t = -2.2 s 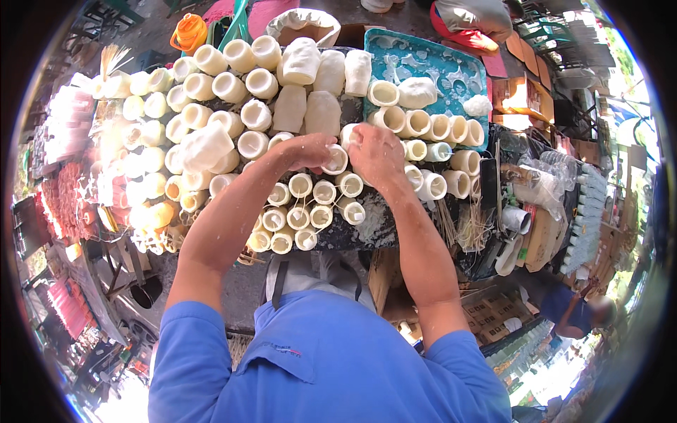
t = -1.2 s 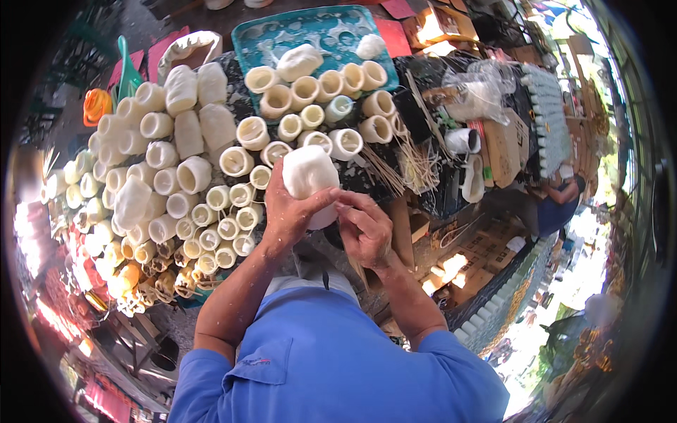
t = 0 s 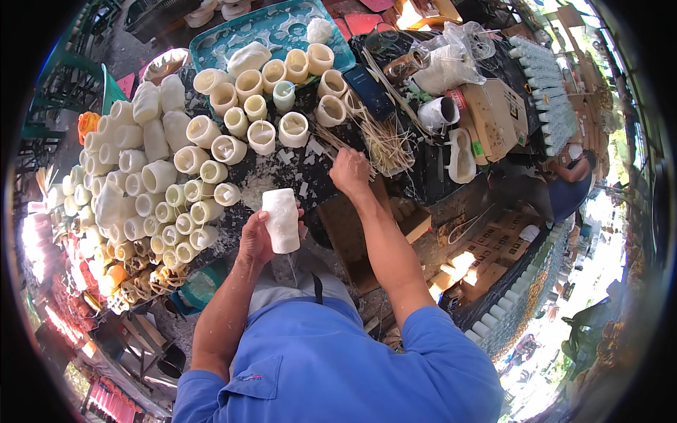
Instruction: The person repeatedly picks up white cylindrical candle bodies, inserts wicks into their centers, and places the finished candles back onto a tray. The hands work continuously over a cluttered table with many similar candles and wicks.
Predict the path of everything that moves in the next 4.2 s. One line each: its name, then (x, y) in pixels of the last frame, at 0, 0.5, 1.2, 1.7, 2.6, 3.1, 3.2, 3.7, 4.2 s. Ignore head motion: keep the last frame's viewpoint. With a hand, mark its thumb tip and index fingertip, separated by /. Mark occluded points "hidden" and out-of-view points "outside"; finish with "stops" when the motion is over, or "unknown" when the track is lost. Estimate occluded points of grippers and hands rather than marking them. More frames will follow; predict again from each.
white hollow candle mold: (281, 220) (300, 218) (286, 218) (280, 212) (290, 203) (298, 197) (298, 199) (299, 204) (305, 207)
thin candle wick: hidden (348, 183) hidden hidden hidden (323, 187) (322, 194) (383, 184) (386, 186)
left hand: (264, 215)/(290, 202) (312, 242)/(299, 198) (300, 238)/(286, 202) (294, 232)/(280, 197) (304, 224)/(294, 192) (306, 216)/(299, 184) (304, 215)/(301, 186) (303, 217)/(301, 192) (311, 223)/(307, 190)
right hand: (339, 164)/(341, 160) (350, 194)/(349, 190) (373, 123)/(380, 103) (378, 125)/(395, 96) (374, 125)/(390, 109) (342, 198)/(334, 184) (338, 205)/(330, 191) (328, 212)/(323, 201) (332, 210)/(330, 204)

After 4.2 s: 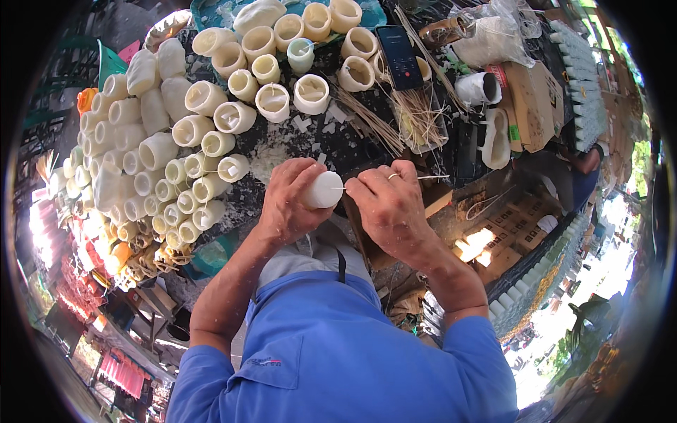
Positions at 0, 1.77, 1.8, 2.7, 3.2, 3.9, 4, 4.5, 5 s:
white hollow candle mold: (322, 190) (329, 189) (328, 185) (332, 182) (347, 145) stops
thin candle wick: (421, 178) (348, 186) (347, 181) (359, 190) (346, 144) (339, 143) hidden hidden hidden
left hand: (327, 203)/(325, 168) (339, 212)/(334, 166) (339, 211)/(334, 165) (303, 161)/(311, 169) (320, 159)/(329, 149) (329, 157)/(329, 141) (334, 157)/(333, 143) (333, 149)/(338, 141) (340, 153)/(341, 146)
right hand: (353, 196)/(352, 189) (346, 188)/(342, 179) (346, 188)/(341, 178) (324, 202)/(341, 166) (360, 158)/(360, 132) (335, 122)/(342, 112) (336, 119)/(342, 111) (357, 151)/(358, 133) (365, 157)/(362, 136)

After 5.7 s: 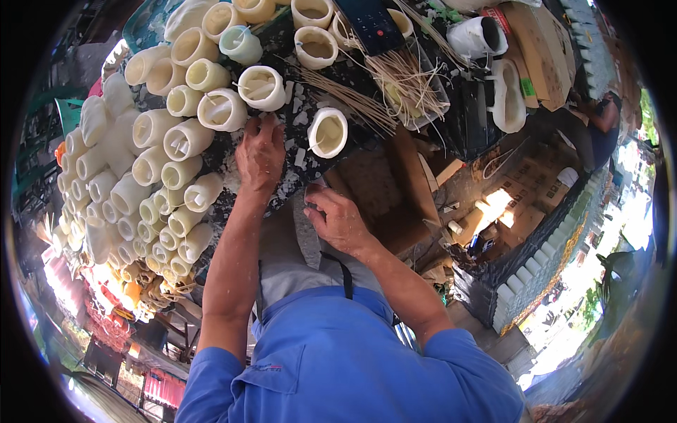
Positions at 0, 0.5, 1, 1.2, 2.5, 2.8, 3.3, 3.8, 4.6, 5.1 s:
white wax chunk: (318, 169) (306, 186) (351, 187) (357, 168) hidden hidden hidden hidden hidden hidden
small white wax piece: hidden hidden hidden hidden (299, 157) (289, 165) (315, 132) (336, 135) hidden hidden
left hand: (277, 130)/(272, 117) (290, 194)/(292, 174) (300, 157)/(313, 137) (311, 139)/(322, 126) (294, 164)/(288, 157) (292, 173)/(284, 167) (304, 143)/(301, 129) (317, 149)/(324, 128) (271, 152)/(271, 138) (288, 122)/(289, 97)
right hand: (308, 211)/(309, 201) (302, 183)/(290, 175) (341, 187)/(339, 179) (343, 173)/(356, 158) (338, 209)/(342, 198) (327, 193)/(332, 180) (328, 145)/(332, 136) (332, 168)/(332, 157) (371, 229)/(375, 224) (362, 229)/(365, 223)

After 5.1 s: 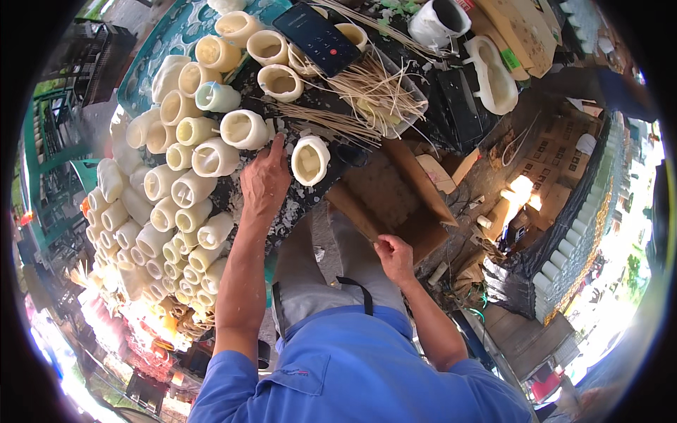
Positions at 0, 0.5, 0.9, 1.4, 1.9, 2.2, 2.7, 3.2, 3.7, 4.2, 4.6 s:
small white wax sliver: hidden hidden hidden hidden (270, 162) (267, 195) (283, 194) hidden hidden hidden hidden
white wax chunk: hidden hidden hidden hidden hidden hidden hidden (378, 201) (361, 194) (350, 190) hidden
left hand: (280, 155)/(277, 132) (288, 156)/(273, 129) (285, 163)/(275, 137) (283, 165)/(268, 144) (276, 167)/(267, 158) (268, 198)/(262, 190) (291, 208)/(277, 189) (305, 193)/(312, 173) (303, 167)/(304, 157) (305, 176)/(304, 170) (307, 191)/(306, 179)
right hand: (376, 243)/(380, 236) (357, 203)/(360, 194) (347, 238)/(348, 230) (373, 175)/(379, 167) (370, 167)/(376, 160) (376, 171)/(381, 164) (383, 184)/(386, 178) (377, 203)/(372, 194) (355, 198)/(358, 188) (341, 193)/(338, 177) (316, 171)/(307, 149)

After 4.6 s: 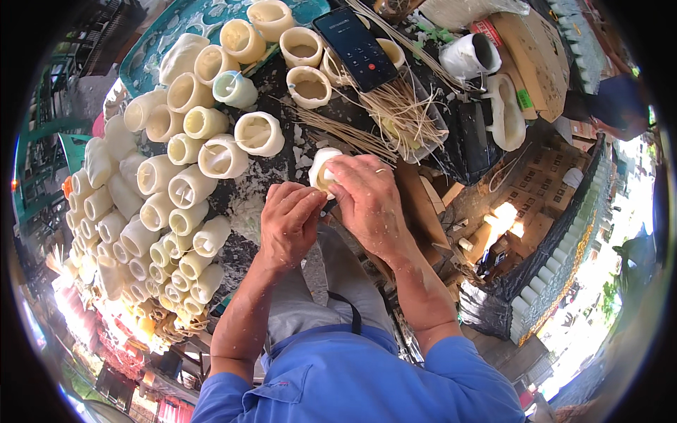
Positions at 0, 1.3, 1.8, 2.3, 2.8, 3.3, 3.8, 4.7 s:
left hand: (320, 205)/(324, 194) (320, 200)/(321, 189) (314, 199)/(314, 187) (308, 181)/(313, 166) (276, 212)/(268, 196) (268, 220)/(268, 201) (308, 206)/(309, 187) (319, 162)/(323, 153)
right hand: (335, 187)/(331, 164) (375, 116)/(398, 92) (359, 204)/(365, 192) (331, 246)/(334, 231) (341, 259)/(343, 249) (294, 239)/(288, 221) (272, 232)/(266, 222) (330, 182)/(329, 174)

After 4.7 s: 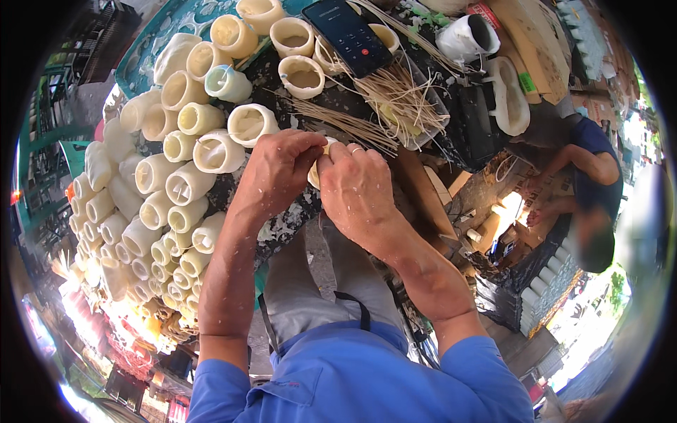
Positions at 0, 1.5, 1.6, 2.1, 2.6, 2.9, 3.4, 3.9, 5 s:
white wax pieces: hidden hidden hidden hidden hidden hidden (394, 205) (323, 165) (391, 153)
left hand: (316, 152)/(320, 142) (312, 170)/(313, 164) (312, 172)/(314, 166) (292, 194)/(286, 178) (300, 189)/(295, 170) (308, 177)/(310, 166) (320, 188)/(322, 180) (327, 195)/(334, 183) (321, 187)/(325, 175)
right hand: (327, 172)/(327, 164) (356, 213)/(363, 201) (365, 218)/(374, 207) (367, 195)/(374, 189) (372, 172)/(375, 165) (373, 174)/(376, 167) (397, 201)/(386, 201) (341, 173)/(342, 163) (368, 156)/(366, 148)

